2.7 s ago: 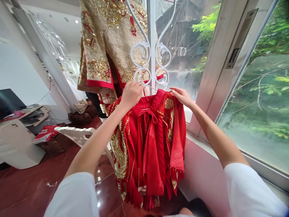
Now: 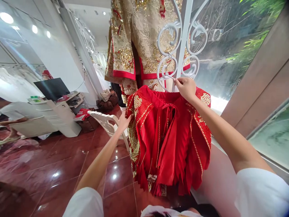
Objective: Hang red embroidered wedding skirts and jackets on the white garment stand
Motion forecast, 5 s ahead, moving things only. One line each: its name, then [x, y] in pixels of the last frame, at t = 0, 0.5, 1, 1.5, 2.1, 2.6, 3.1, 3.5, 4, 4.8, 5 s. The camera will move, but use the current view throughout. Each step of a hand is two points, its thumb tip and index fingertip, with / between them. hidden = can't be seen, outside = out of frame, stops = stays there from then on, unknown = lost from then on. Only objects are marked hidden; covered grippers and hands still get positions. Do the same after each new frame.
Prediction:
red embroidered pleated skirt: [166, 137] [155, 136] [163, 136] [167, 136] [163, 137] [164, 132] [163, 133] [164, 139] [165, 141] [165, 139] [165, 138]
left hand: [132, 113]/[131, 114] [120, 94]/[119, 100] [143, 92]/[143, 89] [139, 88]/[139, 91] [157, 134]/[157, 134] [172, 141]/[166, 134] unknown
right hand: [174, 79]/[175, 86] [174, 80]/[174, 87] [194, 92]/[190, 87] [200, 92]/[199, 87] [179, 135]/[176, 134] [175, 150]/[173, 147] [175, 158]/[175, 160] [178, 122]/[178, 118] [178, 114]/[175, 113] [174, 118]/[172, 114] [177, 115]/[174, 113]

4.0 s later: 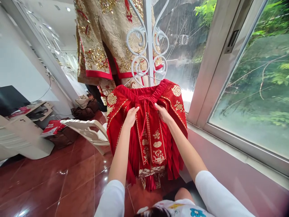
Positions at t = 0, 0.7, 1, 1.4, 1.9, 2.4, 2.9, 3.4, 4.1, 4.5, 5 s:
red embroidered pleated skirt: [147, 131] [147, 129] [147, 129] [147, 130] [148, 128] [147, 127] [148, 126] [148, 129] [148, 130] [142, 123] [142, 123]
left hand: [140, 108]/[140, 109] [150, 102]/[149, 97] [147, 101]/[149, 99] [143, 101]/[146, 100] [152, 98]/[153, 99] [153, 98]/[154, 99] [142, 125]/[134, 120] [124, 116]/[126, 114] [118, 90]/[118, 89] [180, 134]/[183, 132] outside
right hand: [154, 106]/[152, 106] [151, 109]/[150, 107] [153, 107]/[152, 106] [164, 122]/[161, 117] [167, 125]/[168, 126] [156, 129]/[156, 127] [157, 135]/[156, 132] [168, 114]/[168, 114] [168, 82]/[168, 85] [201, 151]/[199, 143] unknown

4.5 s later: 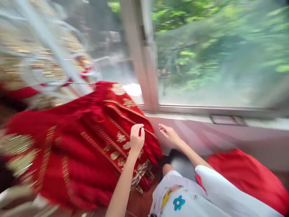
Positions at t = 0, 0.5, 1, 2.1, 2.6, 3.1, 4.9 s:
red jacket with gold embroidery: [246, 178] [263, 191] [273, 193] [197, 163] [172, 136] [150, 148] outside
left hand: [141, 129]/[142, 125] [244, 192]/[250, 190] [239, 202]/[239, 195] [162, 165]/[164, 166] [156, 165]/[156, 155] [133, 151]/[135, 144] unknown
right hand: [162, 131]/[159, 125] outside outside [196, 150]/[193, 150] [202, 115]/[189, 105] [173, 132]/[167, 116] outside

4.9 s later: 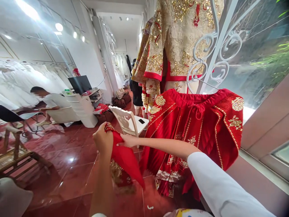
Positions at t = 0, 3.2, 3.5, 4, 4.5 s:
red jacket with gold embroidery: [121, 160] [170, 122] [171, 121] [170, 120] [168, 119]
left hand: [106, 129]/[107, 122] [187, 79]/[189, 86] [190, 76]/[191, 84] [192, 82]/[190, 89] [181, 84]/[172, 94]
right hand: [117, 147]/[116, 136] [204, 96]/[196, 95] [205, 98]/[192, 96] [200, 94]/[201, 96] [204, 93]/[203, 92]

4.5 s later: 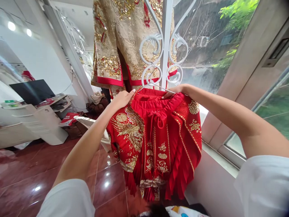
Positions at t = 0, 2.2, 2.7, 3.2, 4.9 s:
red jacket with gold embroidery: [127, 131] hidden [129, 133] [133, 130] [153, 132]

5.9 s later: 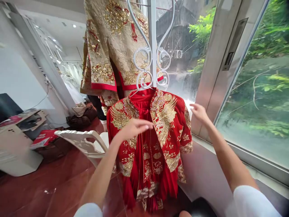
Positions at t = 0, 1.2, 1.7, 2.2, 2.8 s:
left hand: [147, 125]/[152, 125] [131, 91]/[131, 100] [130, 99]/[130, 96] [124, 107]/[121, 104] [138, 136]/[133, 132]
right hand: [186, 106]/[185, 106] [179, 93]/[174, 100] [167, 105]/[161, 102] [171, 92]/[176, 98] [166, 133]/[168, 124]

